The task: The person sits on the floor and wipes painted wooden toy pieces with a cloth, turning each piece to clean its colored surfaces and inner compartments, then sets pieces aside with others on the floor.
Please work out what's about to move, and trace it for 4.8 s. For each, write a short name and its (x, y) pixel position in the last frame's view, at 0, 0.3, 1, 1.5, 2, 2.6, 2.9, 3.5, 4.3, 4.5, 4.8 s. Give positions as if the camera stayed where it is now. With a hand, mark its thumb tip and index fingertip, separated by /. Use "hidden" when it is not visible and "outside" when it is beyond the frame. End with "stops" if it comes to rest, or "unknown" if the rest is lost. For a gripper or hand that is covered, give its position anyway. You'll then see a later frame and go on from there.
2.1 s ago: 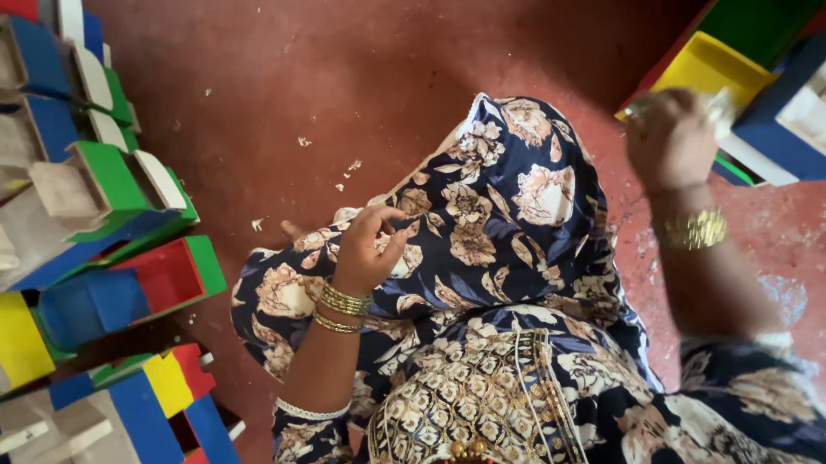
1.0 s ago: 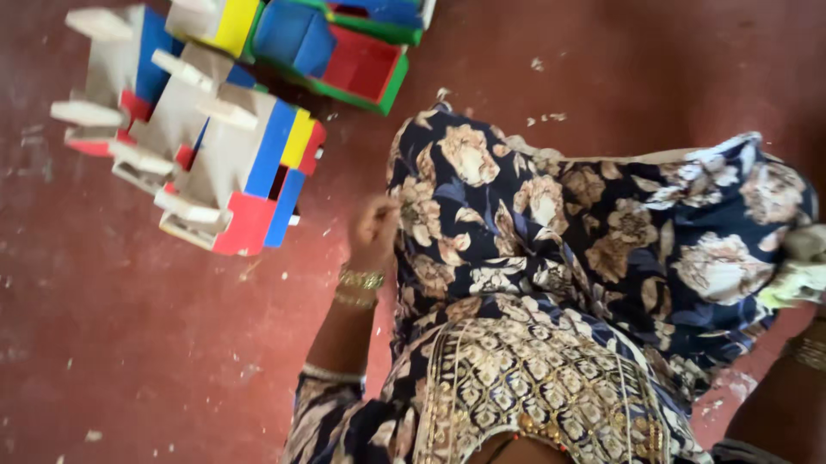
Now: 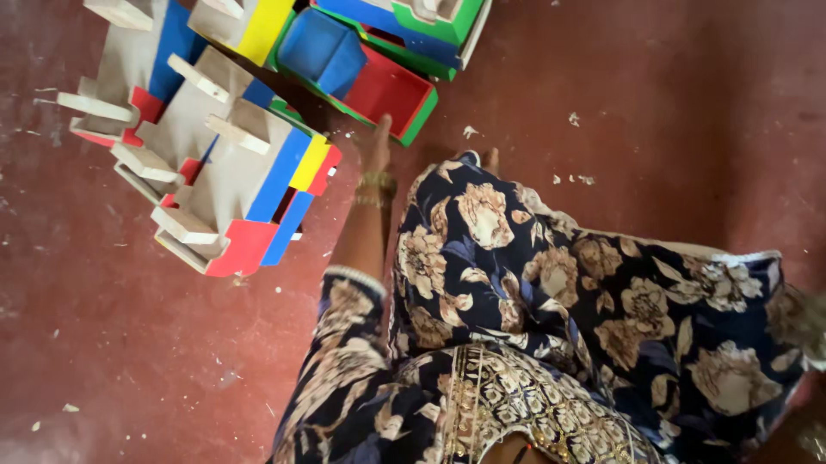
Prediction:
green wooden toy truck with red bed and blue cab: (357, 77) (355, 78) (349, 101) (654, 191) (610, 149) (614, 151) (603, 158) (589, 149) (603, 154) stops
crumpled off-white cloth: (691, 318) (638, 247) (650, 254) (736, 240) (651, 224) (673, 208) (663, 170) (583, 166) (649, 197) (710, 149) (639, 158)
left hand: (390, 118)/(362, 108) (392, 108)/(384, 105) (346, 209)/(355, 183) (534, 149)/(556, 176) (518, 104)/(523, 95) (565, 172)/(546, 118) (563, 186)/(553, 129) (554, 175)/(538, 116) (571, 171)/(552, 114) (575, 172)/(554, 117) (577, 175)/(558, 121)

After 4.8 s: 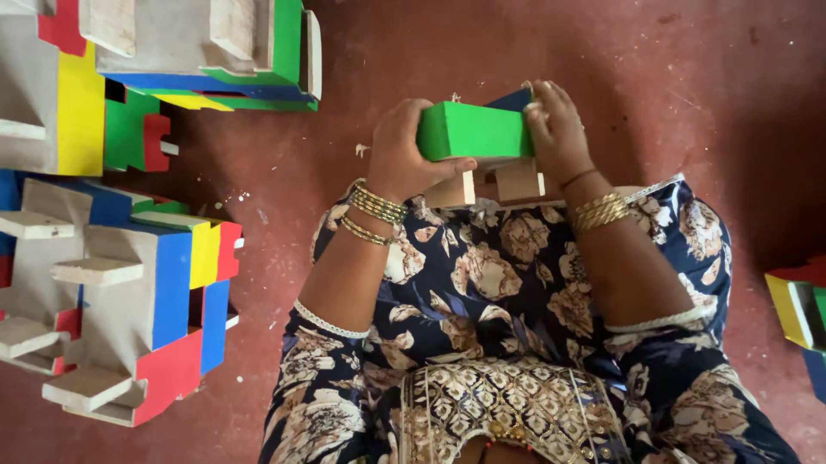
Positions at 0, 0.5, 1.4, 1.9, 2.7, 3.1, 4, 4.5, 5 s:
green wooden toy truck with red bed and blue cab: (488, 139) (481, 140) (477, 144) (491, 142) (479, 145) (487, 141) (493, 147) (495, 143) (506, 127)
crumpled off-white cloth: (534, 111) (549, 82) (528, 108) (558, 121) (515, 117) (553, 106) (558, 97) (560, 101) (463, 130)
left hand: (476, 162)/(437, 115) (470, 162)/(434, 115) (457, 163)/(422, 113) (470, 162)/(435, 113) (466, 169)/(433, 122) (463, 166)/(431, 118) (468, 180)/(440, 127) stops
right hand: (534, 106)/(536, 83) (543, 95)/(562, 60) (537, 127)/(540, 107) (561, 105)/(563, 104) (525, 117)/(522, 105) (558, 102)/(570, 97) (562, 91)/(558, 78) (549, 104)/(561, 95) (480, 160)/(479, 132)

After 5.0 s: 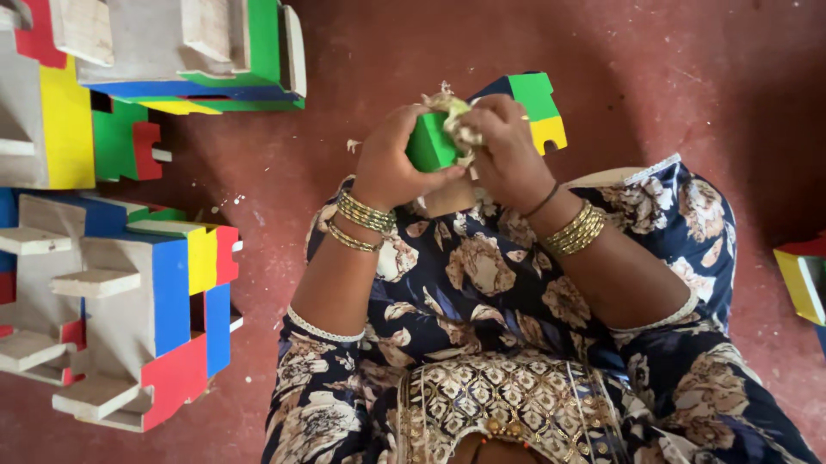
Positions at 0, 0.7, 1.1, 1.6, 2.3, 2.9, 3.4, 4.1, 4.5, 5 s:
green wooden toy truck with red bed and blue cab: (497, 113) (477, 123) (496, 133) (542, 105) (561, 98) (522, 116) (532, 92) (494, 108) (518, 112) (516, 104)
crumpled off-white cloth: (454, 119) (555, 79) (594, 64) (447, 138) (495, 104) (627, 31) (453, 122) (517, 101) (580, 40) (483, 126)
left hand: (463, 167)/(434, 108) (441, 160)/(417, 108) (470, 176)/(457, 112) (508, 171)/(506, 111) (509, 179)/(496, 129) (500, 169)/(483, 117) (490, 173)/(489, 123) (495, 178)/(490, 122) (500, 163)/(483, 112) (495, 153)/(472, 86)
right hand: (474, 149)/(470, 120) (547, 86)/(551, 80) (624, 42)/(627, 15) (463, 151)/(440, 132) (502, 134)/(490, 129) (626, 43)/(622, 19) (468, 148)/(440, 130) (523, 136)/(520, 114) (599, 54)/(600, 37) (483, 141)/(488, 104)

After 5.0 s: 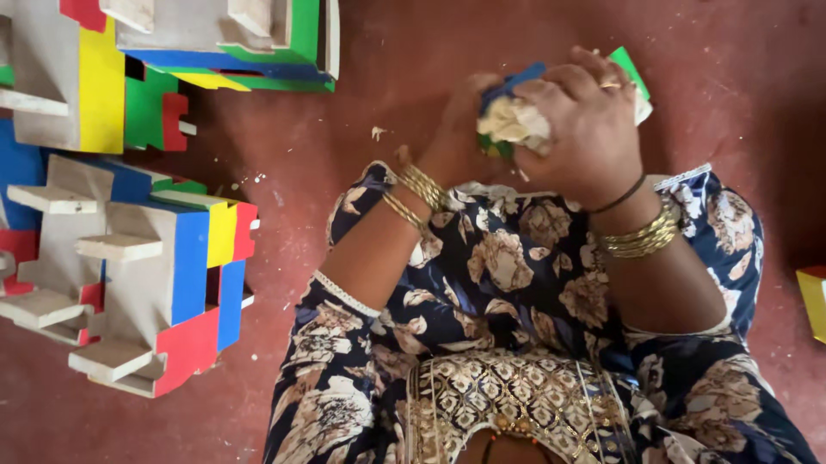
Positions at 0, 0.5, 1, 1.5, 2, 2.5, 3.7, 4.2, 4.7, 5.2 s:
green wooden toy truck with red bed and blue cab: (549, 103) (604, 104) (600, 95) (532, 92) (502, 93) (494, 95) (503, 96) (491, 98) (495, 82) (485, 78)
crumpled off-white cloth: (514, 122) (734, 60) (739, 78) (640, 75) (643, 97) (526, 111) (579, 77) (527, 81) (581, 74) (513, 109)
left hand: (520, 152)/(504, 82) (505, 66)/(516, 108) (513, 71)/(507, 67) (508, 147)/(489, 49) (523, 158)/(502, 69) (522, 174)/(514, 118) (518, 155)/(504, 94) (522, 163)/(513, 112) (502, 134)/(479, 72) (518, 157)/(502, 98)
right hand: (512, 138)/(522, 100) (721, 80)/(746, 45) (737, 66)/(745, 49) (644, 71)/(632, 57) (733, 66)/(682, 67) (546, 104)/(546, 86) (590, 56)/(597, 45) (530, 105)/(527, 64) (577, 69)/(592, 48) (524, 84)/(537, 71)

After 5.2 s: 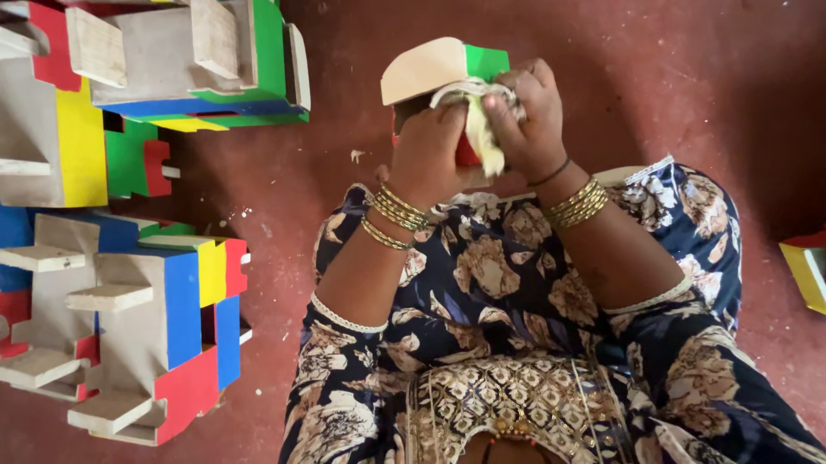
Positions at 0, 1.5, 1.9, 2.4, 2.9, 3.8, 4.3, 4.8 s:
green wooden toy truck with red bed and blue cab: (452, 93) (463, 102) (461, 104) (453, 91) (456, 94) (465, 102) (470, 99) (459, 102)
crumpled off-white cloth: (483, 119) (540, 90) (515, 85) (503, 111) (543, 88) (544, 95) (551, 92) (494, 110)
left hand: (494, 163)/(471, 109) (483, 171)/(469, 110) (487, 169)/(473, 112) (489, 168)/(477, 107) (479, 144)/(450, 87) (488, 159)/(465, 102) (490, 161)/(466, 106) (494, 176)/(482, 125)
right hand: (490, 94)/(500, 81) (548, 62)/(565, 55) (524, 74)/(533, 68) (509, 96)/(524, 83) (544, 60)/(553, 59) (539, 67)/(550, 63) (546, 63)/(553, 62) (509, 98)/(510, 89)

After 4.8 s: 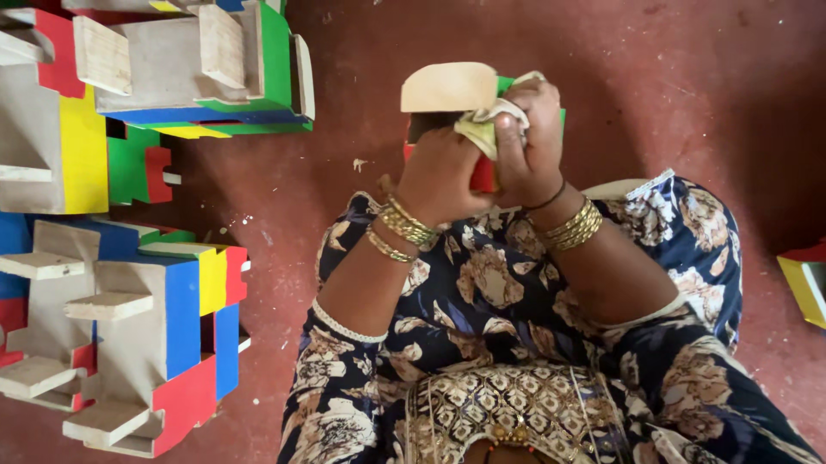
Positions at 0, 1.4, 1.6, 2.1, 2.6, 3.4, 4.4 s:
green wooden toy truck with red bed and blue cab: (462, 113) (478, 120) (465, 117) (451, 105) (448, 116) (442, 117) (439, 114)
crumpled off-white cloth: (497, 122) (551, 87) (508, 103) (552, 94) (501, 84) (461, 147) (472, 143)
left hand: (496, 187)/(485, 137) (490, 189)/(483, 135) (491, 189)/(485, 139) (453, 151)/(428, 93) (468, 173)/(446, 110) (411, 97)/(386, 87) (403, 96)/(382, 84)
right hand: (512, 110)/(513, 102) (559, 71)/(559, 59) (526, 107)/(530, 88) (544, 73)/(555, 64) (515, 89)/(519, 76) (444, 175)/(450, 151) (487, 148)/(487, 137)

